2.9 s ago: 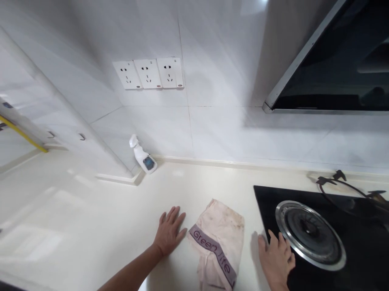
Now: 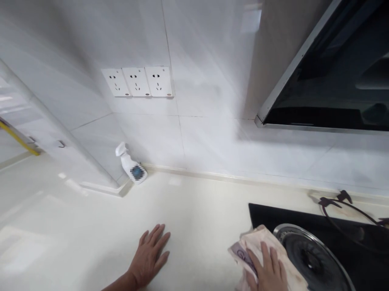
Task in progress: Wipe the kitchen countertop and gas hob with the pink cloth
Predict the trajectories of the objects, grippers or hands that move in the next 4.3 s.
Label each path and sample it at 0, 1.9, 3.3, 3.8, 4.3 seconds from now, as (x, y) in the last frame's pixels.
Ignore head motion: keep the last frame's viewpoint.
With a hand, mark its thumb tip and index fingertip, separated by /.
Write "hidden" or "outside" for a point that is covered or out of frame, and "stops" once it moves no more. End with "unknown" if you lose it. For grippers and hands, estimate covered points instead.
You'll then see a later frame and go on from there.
pink cloth with purple stripe: (266, 260) (268, 262) hidden hidden (277, 271)

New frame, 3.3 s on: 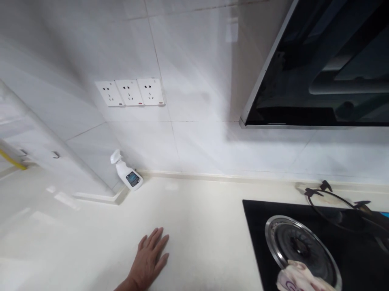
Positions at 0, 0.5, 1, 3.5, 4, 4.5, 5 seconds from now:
pink cloth with purple stripe: hidden hidden (271, 262) (267, 263) (250, 236) (245, 212) (190, 211)

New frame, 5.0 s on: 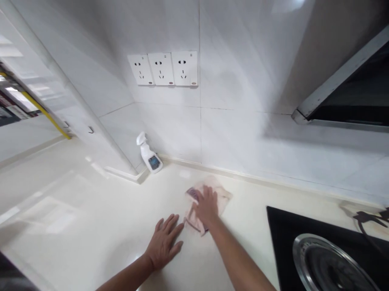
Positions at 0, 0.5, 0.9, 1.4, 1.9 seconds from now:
pink cloth with purple stripe: (207, 204) (230, 201) (253, 234) (236, 253) (215, 276)
right hand: (195, 203)/(199, 192) (220, 198)/(220, 189) (242, 231)/(245, 217) unknown

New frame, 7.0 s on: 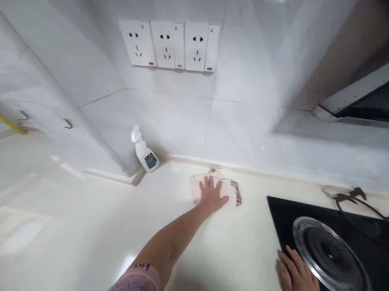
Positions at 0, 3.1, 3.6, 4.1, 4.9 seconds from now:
pink cloth with purple stripe: (216, 190) (134, 210) (69, 277) outside outside
left hand: (228, 198)/(219, 182) (142, 212)/(136, 199) (86, 271)/(69, 265) outside outside

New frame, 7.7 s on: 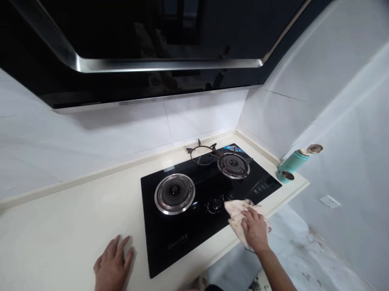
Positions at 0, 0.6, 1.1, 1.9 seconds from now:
pink cloth with purple stripe: (244, 221) (241, 192) (217, 190) (199, 203)
right hand: (243, 218)/(239, 212) (235, 186)/(233, 186) (200, 193)/(205, 200) (193, 199)/(194, 189)

